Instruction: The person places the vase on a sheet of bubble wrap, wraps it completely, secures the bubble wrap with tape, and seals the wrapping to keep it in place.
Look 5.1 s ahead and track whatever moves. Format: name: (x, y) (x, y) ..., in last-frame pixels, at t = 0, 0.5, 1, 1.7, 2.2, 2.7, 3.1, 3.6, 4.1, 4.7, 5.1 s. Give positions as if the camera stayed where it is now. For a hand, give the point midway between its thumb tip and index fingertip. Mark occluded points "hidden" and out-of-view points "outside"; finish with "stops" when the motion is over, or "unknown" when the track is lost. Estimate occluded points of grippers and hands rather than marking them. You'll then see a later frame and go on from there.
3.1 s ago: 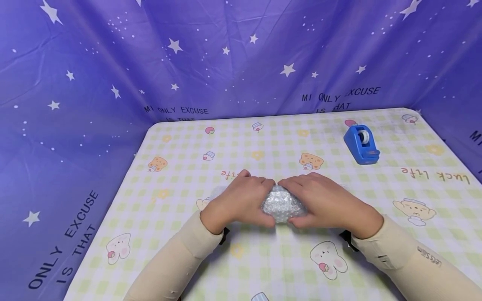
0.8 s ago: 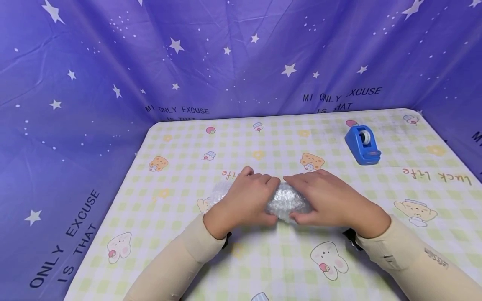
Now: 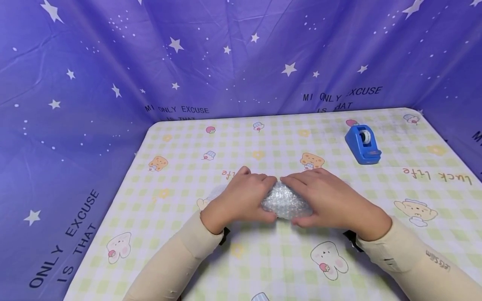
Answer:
bubble-wrapped vase: (282, 201) (281, 203) (281, 204) (280, 202) (281, 199) (280, 197) (281, 196) (281, 193) stops
right hand: (294, 201) (294, 204) (293, 205) (289, 202) (288, 200) (289, 200) (290, 197) (289, 188) (292, 183) (295, 179) (348, 139)

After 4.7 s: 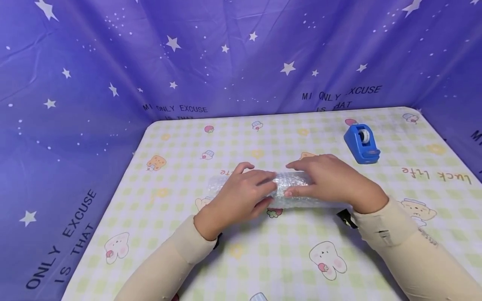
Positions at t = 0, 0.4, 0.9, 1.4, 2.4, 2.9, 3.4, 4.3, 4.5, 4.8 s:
right hand: (294, 179) (347, 138) (382, 144) (384, 142) (386, 144) (385, 145) (382, 144) (383, 151) stops

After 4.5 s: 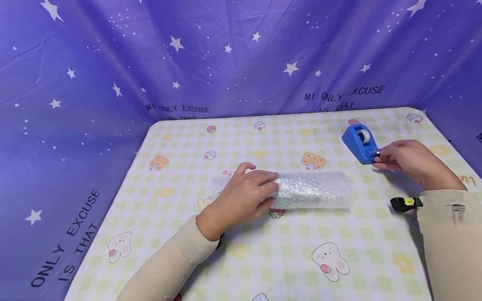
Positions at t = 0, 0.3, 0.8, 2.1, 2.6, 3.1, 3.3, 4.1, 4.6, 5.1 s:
piece of clear tape: hidden hidden hidden (380, 159) (341, 162) (297, 180) (287, 186) (279, 187) stops
right hand: (387, 152) (385, 153) (385, 153) (385, 157) (352, 158) (307, 177) (297, 185) (289, 190) stops

